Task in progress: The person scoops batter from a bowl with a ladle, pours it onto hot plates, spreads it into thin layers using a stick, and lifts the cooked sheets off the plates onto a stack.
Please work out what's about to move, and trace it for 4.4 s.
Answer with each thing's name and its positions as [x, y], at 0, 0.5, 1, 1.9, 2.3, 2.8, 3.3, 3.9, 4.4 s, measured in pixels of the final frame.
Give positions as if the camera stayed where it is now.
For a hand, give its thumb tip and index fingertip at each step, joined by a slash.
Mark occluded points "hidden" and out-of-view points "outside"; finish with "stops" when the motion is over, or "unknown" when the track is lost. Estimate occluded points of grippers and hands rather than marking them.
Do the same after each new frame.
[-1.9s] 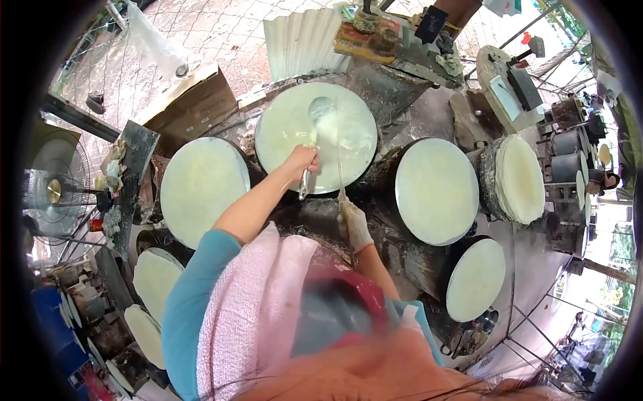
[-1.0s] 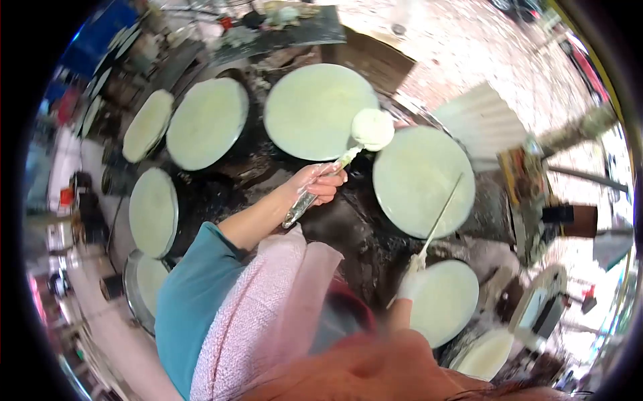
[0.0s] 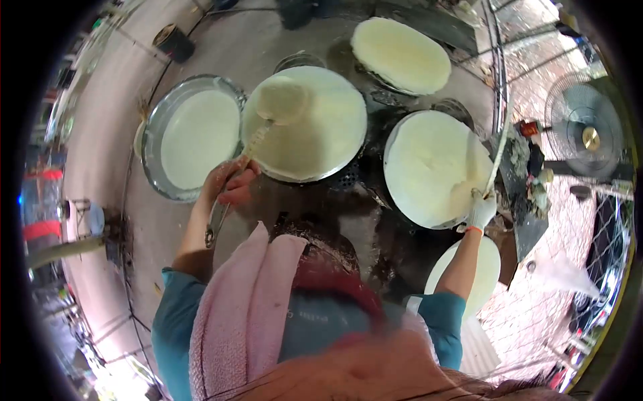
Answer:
metal ladle: [259, 135] [173, 179] [141, 152] [166, 112] [186, 103] [243, 75] [309, 96] [254, 54] [221, 95]
long wooden spreading stick: [500, 150] [367, 14] [364, 80] [360, 41] outside [338, 44] [370, 35] [341, 121] [304, 108]
thin round cooked sheet: [437, 168] [373, 108] [297, 121] [295, 110] [395, 41] [405, 50] [401, 55] stops
left hand: [240, 155]/[254, 170] [163, 194]/[174, 197] [134, 169]/[143, 171] [154, 130]/[165, 134] [172, 121]/[186, 126] [225, 94]/[239, 105] [304, 111]/[304, 123] [253, 87]/[246, 78] [212, 125]/[212, 127]
right hand: [474, 190]/[484, 184] [367, 85]/[390, 63] [331, 119]/[342, 114] [325, 94]/[335, 86] outside [377, 51]/[376, 39] [376, 76]/[384, 70] [320, 164]/[332, 163] [298, 154]/[300, 156]

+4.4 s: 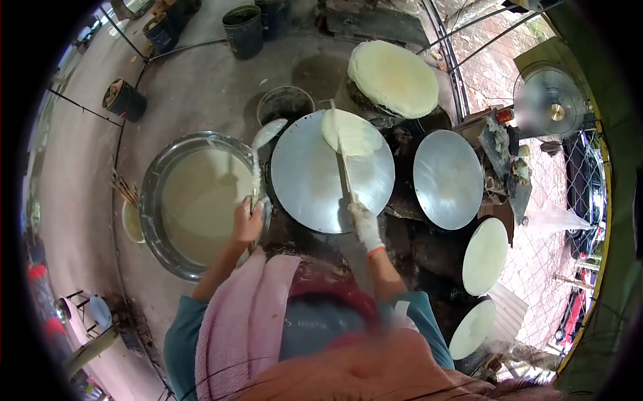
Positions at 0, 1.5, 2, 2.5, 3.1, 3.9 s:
metal ladle: [256, 165] [246, 231] [269, 190] [308, 240] [205, 258] [254, 275]
long wooden spreading stick: [344, 160] [350, 181] [367, 178] [377, 213] [332, 197] [373, 197]
left hand: [260, 202]/[258, 204] [266, 256]/[266, 259] [272, 222]/[264, 223] [302, 269]/[294, 270] [222, 281]/[225, 285] [275, 296]/[279, 301]
right hand: [356, 208]/[354, 208] [388, 189]/[379, 186] [400, 180]/[390, 176] [406, 231]/[397, 224] [325, 233]/[325, 234] [389, 230]/[392, 230]

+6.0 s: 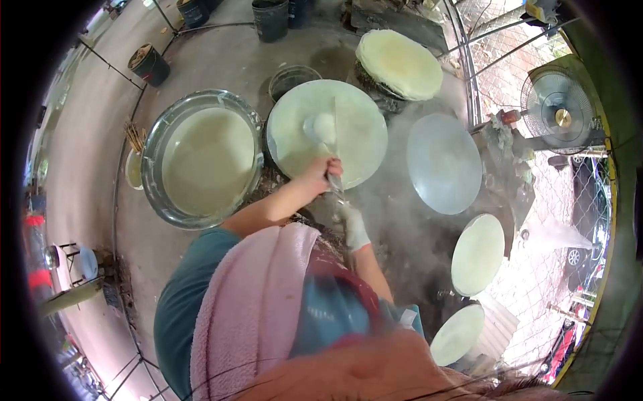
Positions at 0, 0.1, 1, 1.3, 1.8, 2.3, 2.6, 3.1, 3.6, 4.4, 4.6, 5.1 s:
metal ladle: [327, 148] [315, 143] [218, 165] [214, 192] [198, 248] [122, 203] [152, 173] [423, 216] [474, 172] [446, 126] [436, 127] [417, 141]
long wooden spreading stick: [336, 150] [354, 158] [292, 188] [272, 209] [235, 264] [303, 244] [347, 252] [442, 255] [477, 195] [475, 173] [467, 167] [464, 160]
left hand: [327, 155]/[327, 159] [304, 153]/[307, 157] [208, 178]/[208, 178] [208, 199]/[207, 203] [195, 249]/[198, 254] [120, 202]/[125, 211] [159, 200]/[169, 213] [412, 215]/[409, 230] [475, 180]/[469, 181] [439, 152]/[433, 155] [432, 152]/[426, 156] [414, 170]/[411, 175]
right hand: [343, 205]/[338, 204] [363, 202]/[358, 199] [287, 243]/[297, 233] [274, 266]/[283, 254] [256, 312]/[256, 304] [286, 305]/[299, 292] [318, 303]/[329, 294] [416, 289]/[421, 283] [461, 227]/[468, 224] [467, 204]/[464, 203] [463, 197]/[458, 200] [475, 194]/[470, 196]

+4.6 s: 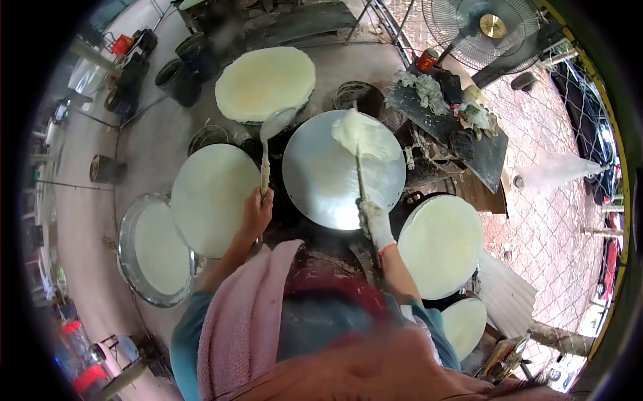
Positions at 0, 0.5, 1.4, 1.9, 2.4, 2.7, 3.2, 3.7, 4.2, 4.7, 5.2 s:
metal ladle: [265, 160] [262, 183] [256, 194] [283, 179] [299, 224] [230, 190] [235, 219] [266, 226] [279, 218] [292, 219] [334, 177]
long wooden spreading stick: [360, 165] [353, 159] [356, 142] [347, 163] [366, 198] [286, 174] [308, 198] [365, 196] [378, 160] [407, 201] [380, 214]
left hand: [270, 193]/[268, 200] [270, 216]/[270, 222] [266, 221]/[261, 223] [276, 206]/[270, 206] [281, 246]/[275, 244] [232, 232]/[231, 233] [241, 254]/[242, 255] [274, 262]/[273, 267] [286, 255]/[284, 260] [297, 255]/[294, 263] [335, 199]/[331, 207]
right hand: [366, 206]/[364, 211] [385, 193]/[382, 196] [397, 172]/[390, 167] [393, 179]/[386, 176] [364, 241]/[357, 239] [287, 214]/[285, 215] [323, 241]/[329, 245] [377, 240]/[383, 240] [392, 205]/[410, 196] [384, 243]/[387, 235] [386, 250]/[382, 250]

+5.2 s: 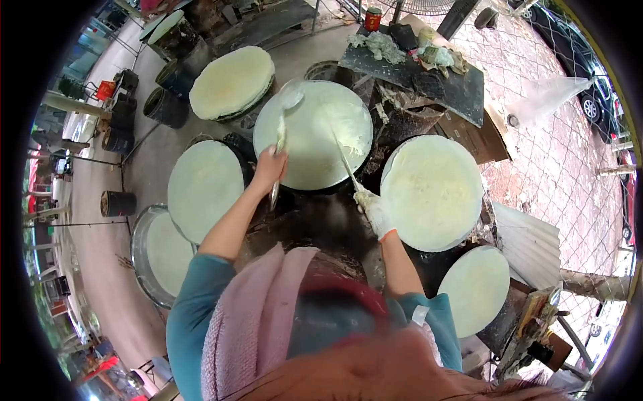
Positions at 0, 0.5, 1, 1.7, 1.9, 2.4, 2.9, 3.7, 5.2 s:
metal ladle: [281, 130] [286, 143] [250, 126] [383, 200] [398, 188] [448, 166] [481, 235] [498, 264] [396, 142]
long wooden spreading stick: [345, 160] [342, 158] [314, 157] [481, 234] [494, 215] [520, 330] outside outside [466, 214]
thin round cooked sheet: [431, 192] [431, 192] [431, 192] [437, 197] [436, 194] [472, 306] outside outside outside
left hand: [288, 150]/[286, 158] [292, 154]/[291, 160] [243, 149]/[250, 153] [354, 201]/[365, 216] [375, 193]/[382, 208] [430, 159]/[429, 173] [473, 223]/[475, 236] [494, 262]/[487, 269] [382, 168]/[376, 170]
right hand: [360, 196]/[357, 198] [329, 206]/[328, 203] [318, 206]/[323, 200] [453, 238]/[461, 237] [463, 230]/[472, 228] [478, 334]/[480, 336] outside outside [447, 247]/[446, 244]

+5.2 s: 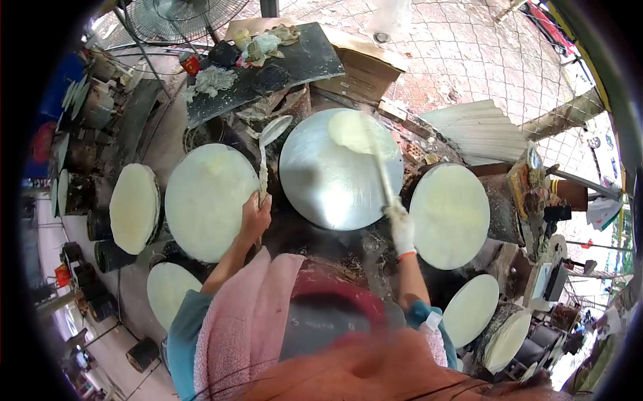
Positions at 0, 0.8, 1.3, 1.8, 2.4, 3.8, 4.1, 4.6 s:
metal ladle: [263, 165] [262, 192] [252, 204] [259, 187] [297, 233] [263, 247] [278, 242] [279, 242]
long wooden spreading stick: [381, 165] [371, 141] [341, 159] [347, 183] [356, 213] [361, 198] [354, 209] [360, 139]
left hand: [269, 197]/[266, 202] [272, 220]/[270, 227] [264, 231]/[259, 232] [267, 217]/[259, 217] [283, 262]/[280, 260] [279, 276]/[279, 278] [291, 269]/[291, 273] [294, 270]/[294, 272]
right hand: [384, 209]/[383, 205] [394, 188]/[392, 187] [388, 184]/[384, 183] [401, 195]/[394, 190] [398, 233]/[392, 224] [376, 236]/[379, 236] [381, 239]/[385, 228] [383, 188]/[389, 179]

